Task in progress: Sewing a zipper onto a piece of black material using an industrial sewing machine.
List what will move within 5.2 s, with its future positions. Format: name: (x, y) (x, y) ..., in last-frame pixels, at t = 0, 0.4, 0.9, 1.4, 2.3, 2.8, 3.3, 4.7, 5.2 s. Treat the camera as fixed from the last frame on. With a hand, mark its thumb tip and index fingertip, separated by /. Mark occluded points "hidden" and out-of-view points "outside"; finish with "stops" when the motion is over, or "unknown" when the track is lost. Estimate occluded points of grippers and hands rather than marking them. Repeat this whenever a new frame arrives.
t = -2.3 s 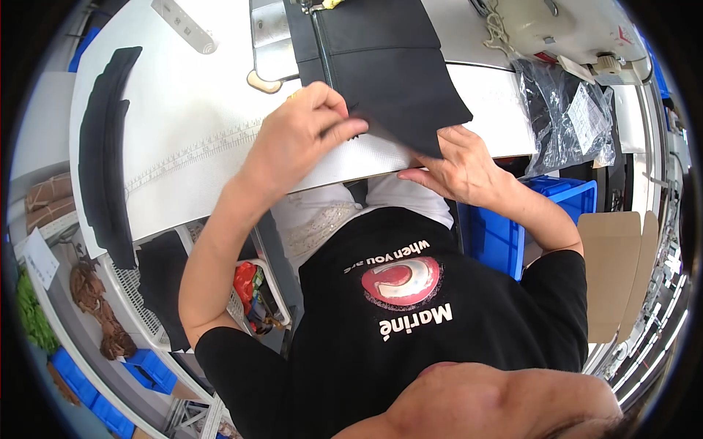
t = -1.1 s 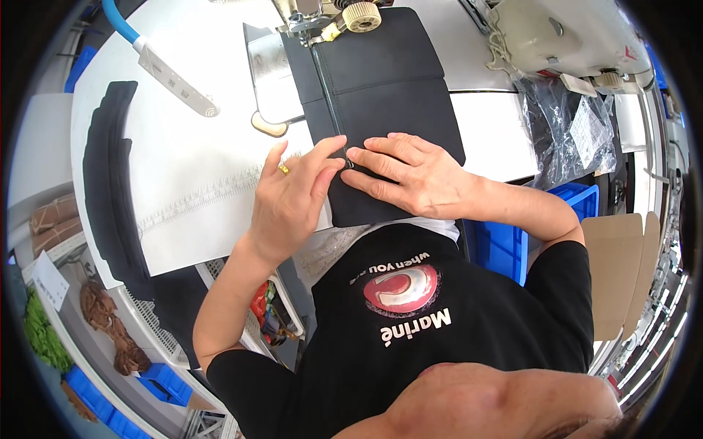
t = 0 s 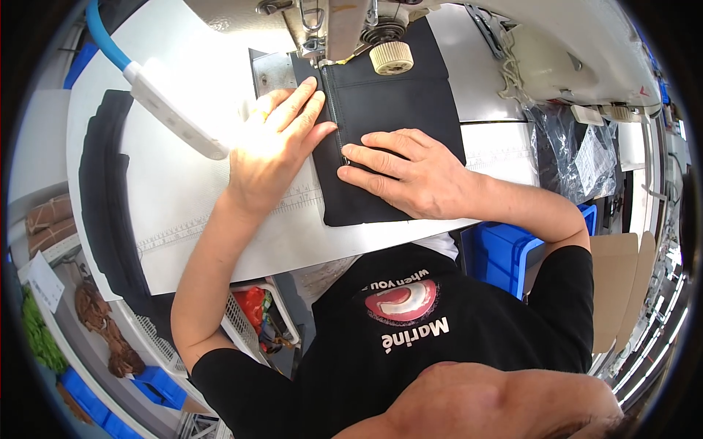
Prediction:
black panel with sewn zipper: (384, 115) (378, 97) (374, 85) (360, 98) (348, 87) (359, 85) (364, 81) (403, 113) (405, 113)
left hand: (321, 124)/(320, 94) (321, 120)/(319, 92) (322, 122)/(320, 91) (322, 112)/(322, 85) (317, 101)/(319, 78) (313, 97)/(318, 76) (312, 98)/(318, 76) (335, 128)/(326, 86) (340, 130)/(324, 90)
right hand: (379, 185)/(346, 174) (371, 160)/(345, 147) (367, 133)/(345, 117) (380, 74)/(371, 68) (358, 91)/(341, 71) unknown

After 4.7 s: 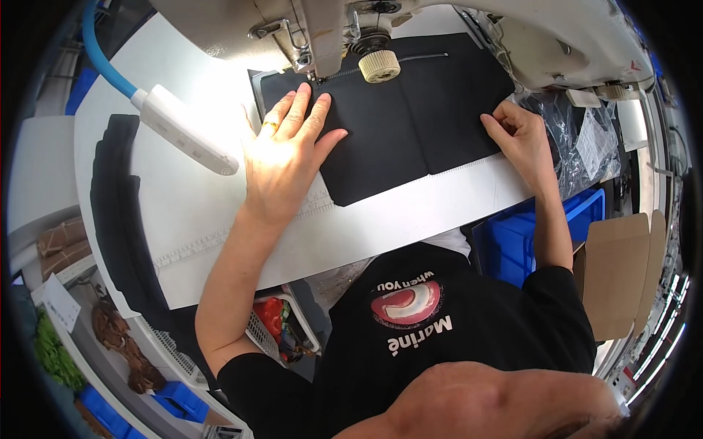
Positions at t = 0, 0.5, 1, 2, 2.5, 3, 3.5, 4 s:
black panel with sewn zipper: (401, 115) (403, 115) (399, 118) (397, 118) (401, 116) (402, 109) (403, 103) (379, 94)
left hand: (337, 136)/(324, 96) (342, 138)/(323, 100) (337, 139)/(321, 101) (336, 139)/(319, 101) (340, 139)/(324, 97) (338, 130)/(322, 89) (326, 134)/(312, 99) (304, 123)/(295, 90)

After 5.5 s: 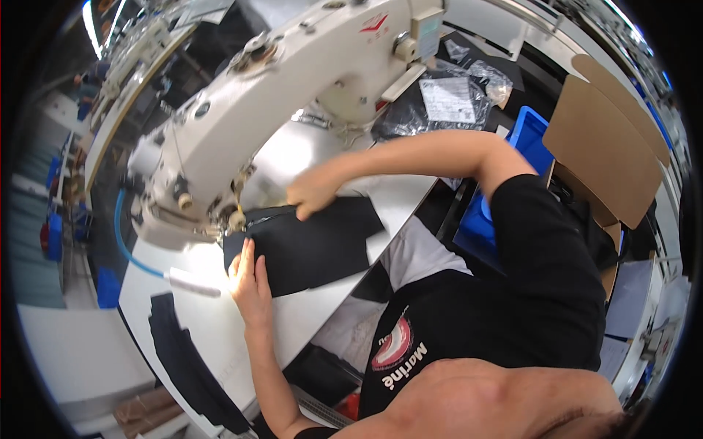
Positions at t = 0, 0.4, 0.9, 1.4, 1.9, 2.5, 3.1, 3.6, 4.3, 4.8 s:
black panel with sewn zipper: (308, 247) (380, 294) (367, 286) (356, 301) (337, 313) (317, 362) (251, 414) stops
metal thread snips: hidden (306, 125) (321, 168) (340, 219) (297, 286) (295, 222) (304, 121) (323, 139) stops
black panel with slot: hidden hidden hidden hidden hidden hidden hidden (180, 328) (183, 353) (181, 411)
left hand: (261, 259)/(251, 241) (393, 305)/(374, 276) (382, 296)/(372, 279) (366, 285)/(367, 272) (361, 308)/(361, 305) (343, 356)/(339, 353) outside (166, 316)/(167, 314) (162, 328)/(159, 315) outside
right hand: (304, 221)/(303, 207) (437, 272)/(446, 269) (315, 125)/(316, 120) (339, 214)/(319, 221) (318, 275)/(297, 274) (303, 227)/(289, 219) (323, 127)/(307, 124) (376, 161)/(360, 158) (468, 45)/(469, 42) (456, 43)/(459, 44)

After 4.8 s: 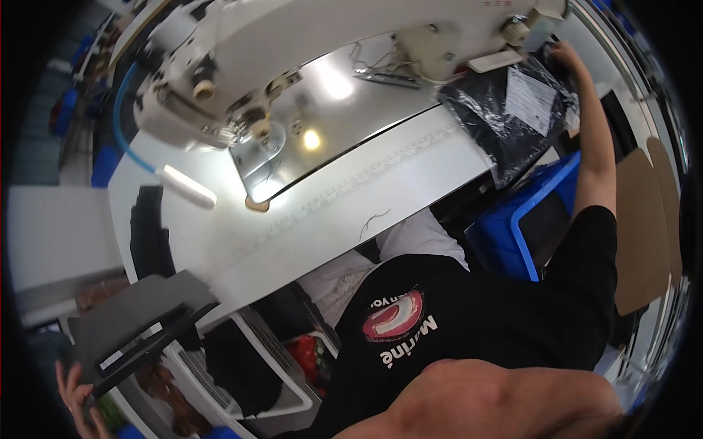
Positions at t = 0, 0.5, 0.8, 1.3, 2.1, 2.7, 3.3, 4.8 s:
black panel with slot: (137, 324) (283, 247) (293, 238) (289, 224) (282, 192) (282, 217) (239, 276) (298, 220)
dark grey lining fabric: (552, 60) (483, 89) (366, 153) (358, 139) (369, 126) (373, 135) (348, 151) (364, 142)
left hand: (91, 395)/(89, 379) (282, 186)/(285, 180) (280, 169)/(260, 172) (256, 137)/(250, 139) (202, 146)/(199, 152) (209, 166)/(207, 173) (180, 252)/(178, 253) (244, 143)/(240, 148)

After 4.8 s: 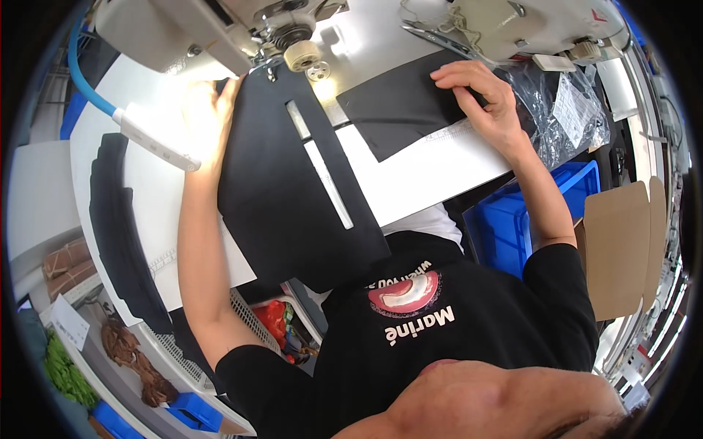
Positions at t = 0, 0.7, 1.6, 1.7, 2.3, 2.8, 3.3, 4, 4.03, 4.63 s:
black panel with slot: (291, 181) (264, 170) stops
dark grey lining fabric: (404, 104) (419, 133) (423, 143) (425, 142) (411, 159) (367, 144) (384, 145) (395, 135) (395, 136) (407, 154)
black zipper: hidden hidden hidden hidden hidden hidden (601, 127) (402, 154) (400, 154) (378, 162)
left hand: (237, 83)/(230, 88) (380, 189)/(381, 162) (363, 172)/(366, 163) (360, 173)/(369, 165) (369, 178)/(358, 146) (333, 128)/(339, 91) (351, 139)/(355, 101) (372, 142)/(367, 108) (370, 143)/(367, 109) (358, 138)/(373, 117)
right hand: (452, 92)/(446, 80) (479, 151)/(479, 142) (472, 141)/(472, 128) (463, 147)/(460, 122) (463, 208)/(461, 201) (582, 94)/(582, 88) (596, 105)/(588, 102) (408, 183)/(430, 172) (404, 185)/(426, 174) (395, 130)/(391, 99)

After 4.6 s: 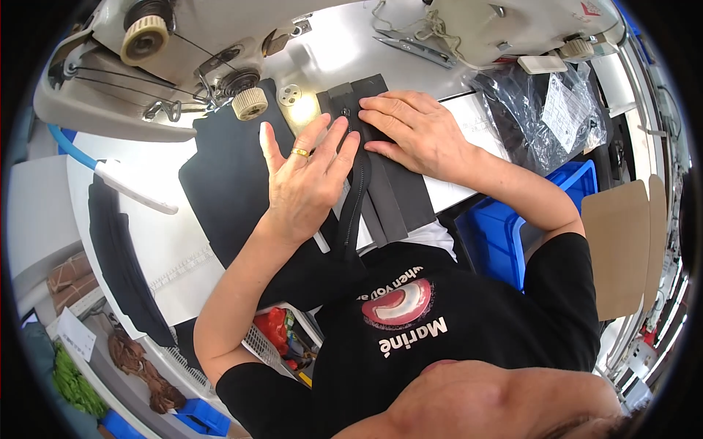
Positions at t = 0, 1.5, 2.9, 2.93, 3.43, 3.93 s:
dark grey lining fabric: (387, 170) (389, 168) (382, 154) (382, 154) (393, 175) (394, 175)
black zipper: (357, 181) (349, 171) (362, 166) stops
left hand: (336, 157)/(350, 136) (326, 140)/(339, 118) (345, 160)/(332, 114) (346, 161)/(332, 114) (349, 169)/(335, 119) (348, 171)/(324, 112)
right hand: (374, 146)/(367, 116) (375, 137)/(359, 109) (397, 204)/(380, 189) (394, 190)/(378, 171) (362, 138)/(349, 112) (362, 139)/(347, 110)

